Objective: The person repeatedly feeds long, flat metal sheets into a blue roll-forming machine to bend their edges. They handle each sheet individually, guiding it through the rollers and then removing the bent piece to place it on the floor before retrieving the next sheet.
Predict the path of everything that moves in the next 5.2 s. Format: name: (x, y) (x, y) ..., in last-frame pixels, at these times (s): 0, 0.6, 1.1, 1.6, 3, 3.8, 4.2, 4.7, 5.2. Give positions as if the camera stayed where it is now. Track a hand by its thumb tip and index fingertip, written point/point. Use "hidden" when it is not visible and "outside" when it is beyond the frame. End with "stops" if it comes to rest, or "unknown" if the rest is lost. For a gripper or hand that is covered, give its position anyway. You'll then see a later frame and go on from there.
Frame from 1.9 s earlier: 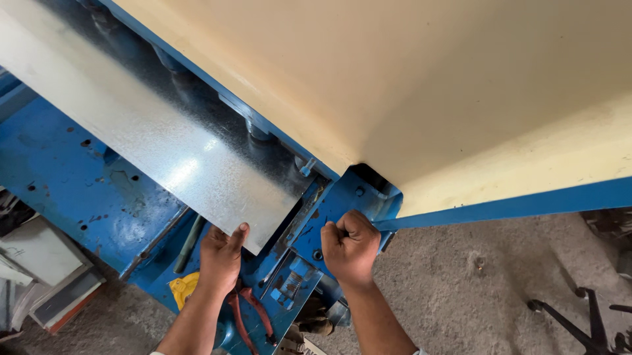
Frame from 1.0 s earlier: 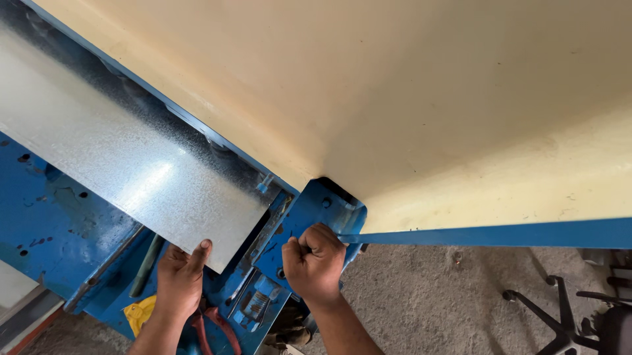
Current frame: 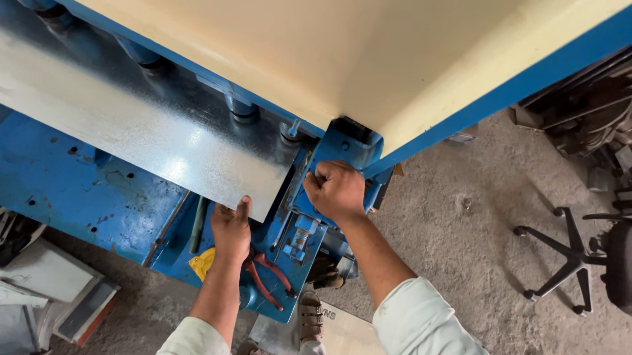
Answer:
long galvanized metal sheet: (133, 118) (142, 119) (145, 121) (81, 104) outside outside outside outside outside
left hand: (247, 198)/(244, 190) (248, 201)/(241, 192) (248, 203)/(241, 192) (242, 210)/(239, 206) outside outside outside outside outside
right hand: (313, 175)/(329, 188) (313, 177)/(328, 190) (314, 178)/(328, 193) (313, 181)/(329, 191) outside outside outside outside outside

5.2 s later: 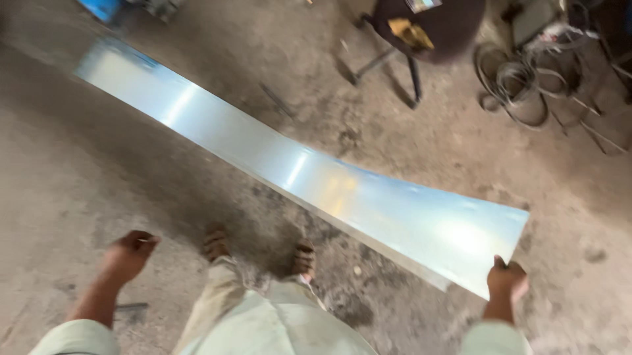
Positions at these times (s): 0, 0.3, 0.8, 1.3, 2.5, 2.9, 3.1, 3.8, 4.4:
long galvanized metal sheet: (301, 173) (244, 154) outside stops
left hand: (157, 240)/(149, 236) (216, 222)/(215, 210) (215, 242)/(211, 238) (137, 233)/(140, 233) outside outside outside outside outside
right hand: (495, 249)/(500, 267) (442, 230)/(441, 226) (343, 263)/(345, 254) (276, 165)/(277, 156) outside outside outside outside outside

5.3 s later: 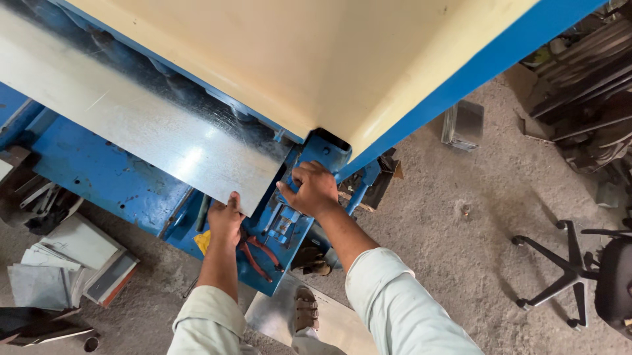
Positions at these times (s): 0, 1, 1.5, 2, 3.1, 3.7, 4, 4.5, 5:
long galvanized metal sheet: (138, 113) (130, 108) (136, 111) (136, 110) (136, 111) (141, 110) (151, 112) (162, 115) (163, 109)
left hand: (235, 195)/(233, 188) (238, 194)/(242, 199) (236, 195)/(239, 200) (236, 193)/(240, 201) (235, 192)/(238, 201) (237, 196)/(240, 200) (248, 194)/(243, 193) (248, 191)/(242, 191) (252, 186)/(249, 188)
right hand: (281, 184)/(300, 188) (291, 168)/(299, 177) (291, 166)/(299, 176) (291, 165)/(298, 174) (291, 165)/(299, 175) (289, 163)/(295, 172) (287, 160)/(295, 169) (293, 157)/(303, 171) (291, 158)/(302, 170)

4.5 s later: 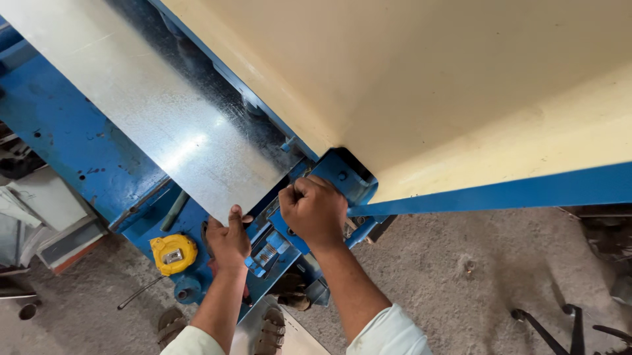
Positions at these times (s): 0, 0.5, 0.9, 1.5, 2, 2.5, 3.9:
long galvanized metal sheet: (153, 99) (155, 93) (155, 91) (158, 96) (161, 103) (162, 104) (116, 62)
left hand: (235, 206)/(229, 203) (241, 203)/(237, 203) (241, 202)/(237, 197) (241, 200)/(240, 197) (239, 200)/(236, 197) (237, 201)/(233, 195) (247, 205)/(247, 201)

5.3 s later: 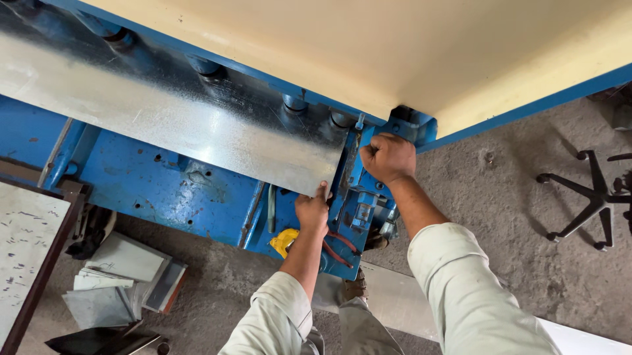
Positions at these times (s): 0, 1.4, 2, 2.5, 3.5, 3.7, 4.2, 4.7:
long galvanized metal sheet: (168, 113) (108, 243) outside (279, 349) outside outside outside outside
left hand: (324, 183)/(324, 183) (302, 335)/(305, 329) outside outside outside outside outside outside
right hand: (370, 145)/(380, 156) (355, 273)/(343, 274) outside (471, 352)/(465, 348) outside outside outside outside

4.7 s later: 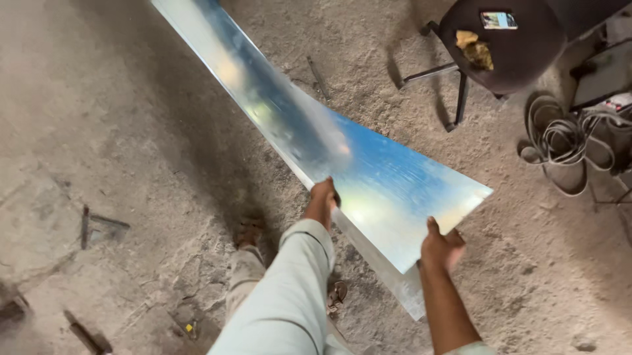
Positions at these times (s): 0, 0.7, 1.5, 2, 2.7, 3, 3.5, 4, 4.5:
long galvanized metal sheet: (296, 133) (315, 162) (254, 50) stops
left hand: (328, 177)/(328, 191) (346, 239)/(337, 243) (201, 193)/(190, 183) (134, 128)/(133, 128) outside outside outside outside outside
right hand: (433, 219)/(445, 233) (451, 296)/(451, 302) (320, 225)/(321, 216) (320, 166)/(324, 156) outside outside outside outside outside

